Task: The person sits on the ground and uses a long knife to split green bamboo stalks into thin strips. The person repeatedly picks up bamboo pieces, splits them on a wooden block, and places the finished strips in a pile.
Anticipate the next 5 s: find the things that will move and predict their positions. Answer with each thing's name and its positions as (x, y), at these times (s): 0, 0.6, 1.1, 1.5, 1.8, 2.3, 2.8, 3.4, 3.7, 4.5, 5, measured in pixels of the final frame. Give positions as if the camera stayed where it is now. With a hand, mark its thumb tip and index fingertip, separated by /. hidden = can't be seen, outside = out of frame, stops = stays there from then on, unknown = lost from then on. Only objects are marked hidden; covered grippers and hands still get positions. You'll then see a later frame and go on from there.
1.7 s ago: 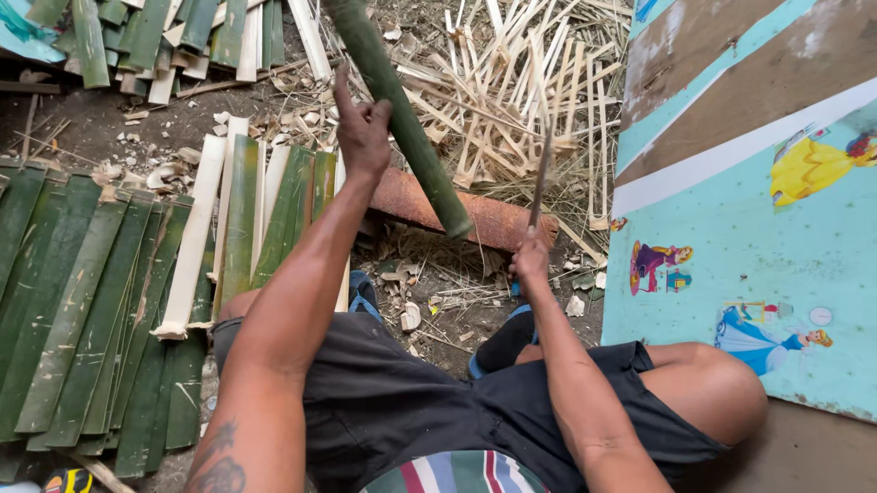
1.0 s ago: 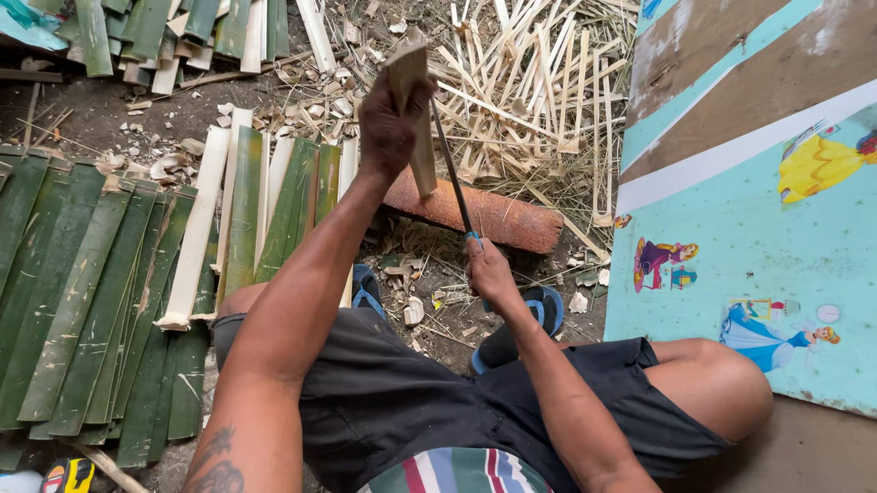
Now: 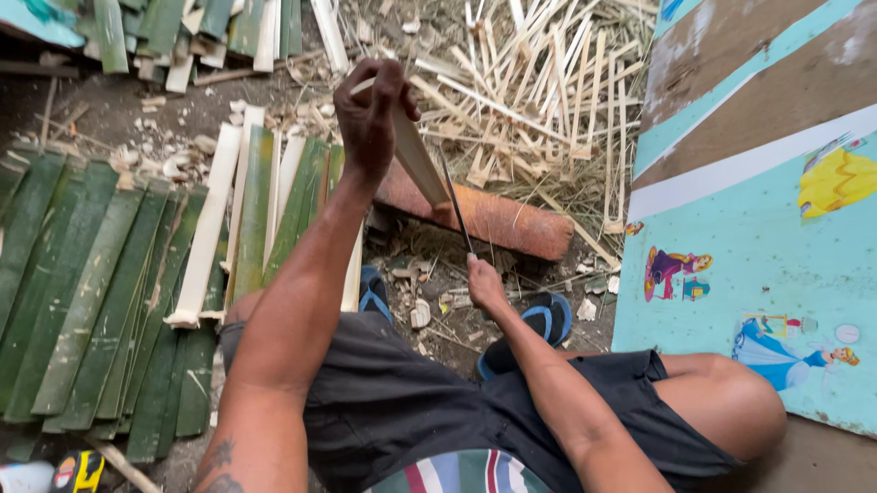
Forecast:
long knife with blue handle: (459, 216) (464, 217) (466, 213) (454, 215) (424, 208) (347, 208) (326, 198) (328, 222) (330, 215) (506, 128) (486, 126)
green bamboo slat: (411, 153) (427, 141) (412, 137) (436, 93) (235, 176) (181, 224) (280, 229) stops
green bamboo slat: (354, 253) (354, 253) (354, 253) (354, 253) (354, 253) (354, 253) (354, 253) (354, 253) (133, 223) (381, 74) (474, 193)
left hand: (398, 67)/(403, 65) (438, 101)/(396, 67) (413, 104)/(383, 97) (426, 134)/(428, 116) (308, 223)/(283, 201) (308, 294)/(296, 271) (165, 153)/(133, 154) (328, 274)/(314, 268) (337, 279)/(322, 262) (419, 89)/(384, 39) (485, 210)/(487, 155)
right hand: (464, 247)/(466, 270) (474, 249)/(473, 268) (467, 249)/(468, 267) (467, 250)/(461, 272) (445, 251)/(441, 271) (378, 247)/(387, 266) (359, 237)/(365, 257) (365, 260)/(374, 280) (368, 257)/(375, 276) (495, 231)/(502, 221) (501, 237)/(504, 197)

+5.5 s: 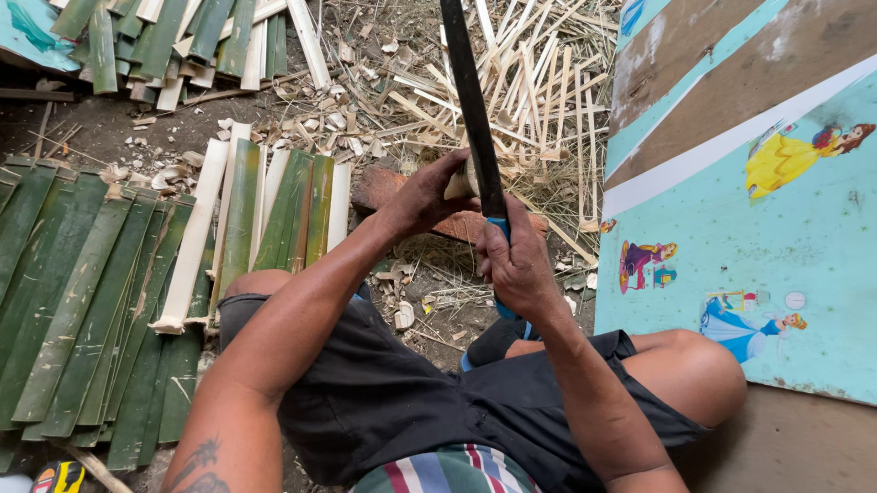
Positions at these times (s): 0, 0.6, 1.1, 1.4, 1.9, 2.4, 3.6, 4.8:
long knife with blue handle: (476, 123) (473, 109) (471, 112) (451, 115) (420, 193) (437, 205) (445, 210) (444, 162)
green bamboo slat: (463, 178) (470, 171) (465, 177) (446, 181) (417, 186) hidden hidden (420, 150)
left hand: (479, 205)/(482, 151) (479, 197)/(477, 137) (475, 192)/(469, 131) (423, 112)/(407, 50) (386, 105)/(395, 102) (417, 88)/(416, 53) (419, 79)/(410, 37) (433, 110)/(424, 103)
right hand: (487, 225)/(483, 195) (490, 216)/(500, 206) (489, 216)/(499, 202) (481, 211)/(488, 204) (442, 230)/(454, 224) (427, 220)/(432, 213) (445, 222)/(452, 219) (470, 239)/(460, 253)

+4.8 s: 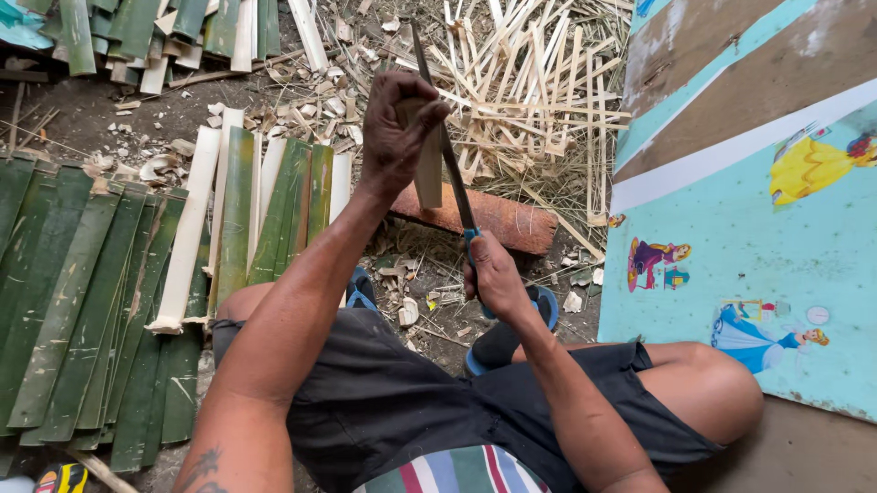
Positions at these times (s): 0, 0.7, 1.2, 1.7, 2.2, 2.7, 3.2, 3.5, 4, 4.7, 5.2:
long knife with blue handle: (449, 162) (447, 215) (447, 210) (443, 207) (436, 174) (429, 147) (451, 203) (457, 222) (449, 210) (407, 160) (397, 145)
green bamboo slat: (426, 151) (413, 157) (400, 154) (398, 139) (421, 145) (416, 142) (395, 139) (390, 88) (436, 126) (381, 131) (367, 133)
left hand: (442, 111)/(431, 101) (416, 106)/(407, 103) (387, 96)/(383, 94) (374, 77)/(380, 62) (430, 102)/(422, 95) (423, 95)/(403, 92) (393, 107)/(372, 95) (394, 119)/(368, 89) (437, 155)/(438, 142) (347, 69)/(367, 73) (333, 73)/(357, 88)
right hand: (477, 244)/(466, 256) (458, 241)/(456, 264) (454, 237)/(456, 257) (452, 242)/(453, 259) (451, 247)/(449, 265) (448, 225)/(441, 247) (461, 246)/(460, 269) (462, 252)/(463, 273) (460, 256)/(460, 278) (433, 234)/(432, 245) (433, 239)/(435, 255)

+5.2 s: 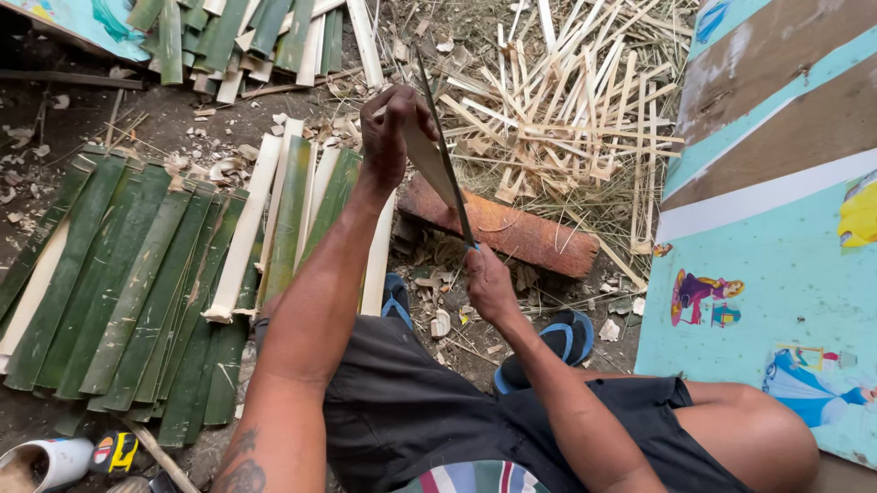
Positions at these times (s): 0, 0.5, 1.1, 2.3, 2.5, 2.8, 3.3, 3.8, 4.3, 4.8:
long knife with blue handle: (448, 164) (470, 178) (449, 177) (411, 221) (396, 221) (381, 225) (358, 230) (377, 225) (398, 179) (546, 146)
green bamboo slat: (425, 153) (448, 149) (426, 149) (323, 127) (313, 170) (322, 207) (308, 255) (308, 255) hidden hidden
green bamboo slat: (378, 253) (378, 253) (378, 253) (378, 253) (378, 253) (378, 253) (378, 253) (366, 248) (340, 167) (443, 86)
left hand: (400, 97)/(419, 111) (468, 123)/(437, 94) (434, 114)/(398, 100) (339, 230)/(328, 201) (344, 276)/(335, 255) (341, 287)/(325, 268) (255, 205)/(247, 202) (375, 288)/(361, 268) (348, 230)/(320, 217) (469, 121)/(440, 70)
right hand: (476, 257)/(476, 273) (488, 263)/(481, 280) (468, 255)/(467, 268) (440, 271)/(442, 291) (426, 271)/(431, 290) (414, 269)/(412, 283) (390, 271)/(403, 289) (406, 265)/(412, 283) (434, 253)/(436, 266) (531, 251)/(533, 245)

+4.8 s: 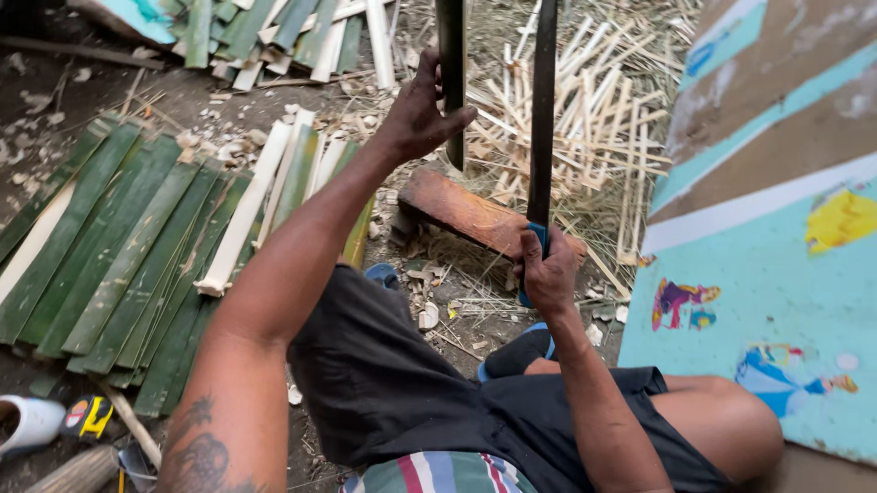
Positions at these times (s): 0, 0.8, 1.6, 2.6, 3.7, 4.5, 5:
long knife with blue handle: (543, 137) (547, 136) (522, 135) (479, 175) (484, 226) (490, 146) (483, 204)
green bamboo slat: (451, 75) (519, 182) (513, 183) (476, 189) hidden (472, 145) (467, 145)
left hand: (473, 110)/(449, 61) (523, 210)/(536, 152) (515, 209)/(520, 158) (496, 111)/(513, 97) (484, 99)/(488, 64) (491, 112)/(487, 105) (483, 103)/(481, 100)
right hand: (524, 234)/(527, 231) (539, 227)/(542, 203) (533, 231)/(547, 224) (481, 216)/(492, 221) (481, 246)/(492, 247) (508, 222)/(494, 239) (498, 240)/(495, 257)

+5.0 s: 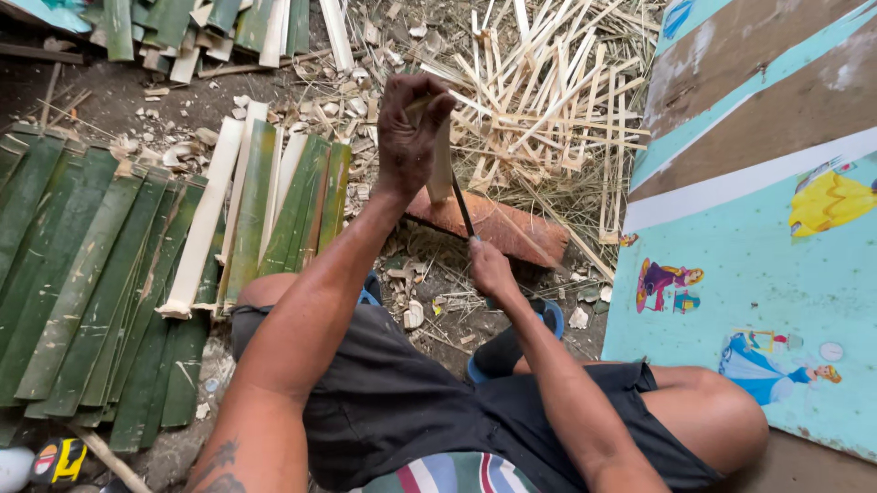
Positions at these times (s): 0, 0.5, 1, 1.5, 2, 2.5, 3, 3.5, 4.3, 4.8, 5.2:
long knife with blue handle: (459, 203) (458, 207) (456, 199) (442, 145) (459, 210) (463, 217) (471, 209) (455, 206) (449, 194) (462, 211) (462, 206)
green bamboo slat: (436, 153) (427, 153) (441, 146) (431, 140) (408, 124) (459, 63) (434, 153) (419, 149) (420, 145) (435, 147) (412, 133)
left hand: (450, 105)/(448, 100) (422, 100)/(422, 77) (465, 116)/(450, 107) (446, 95)/(428, 94) (429, 131)/(410, 109) (448, 127)/(444, 109) (434, 104)/(436, 103) (398, 94)/(415, 105) (431, 98)/(405, 67) (453, 110)/(411, 82) (423, 100)/(381, 83)
right hand: (477, 241)/(475, 257) (467, 244)/(466, 264) (468, 249)/(467, 265) (461, 227)/(455, 245) (467, 254)/(466, 273) (473, 262)/(470, 283) (477, 256)/(471, 275) (459, 246)/(460, 267) (474, 249)/(473, 269) (472, 250)/(473, 268) (464, 247)/(464, 264)

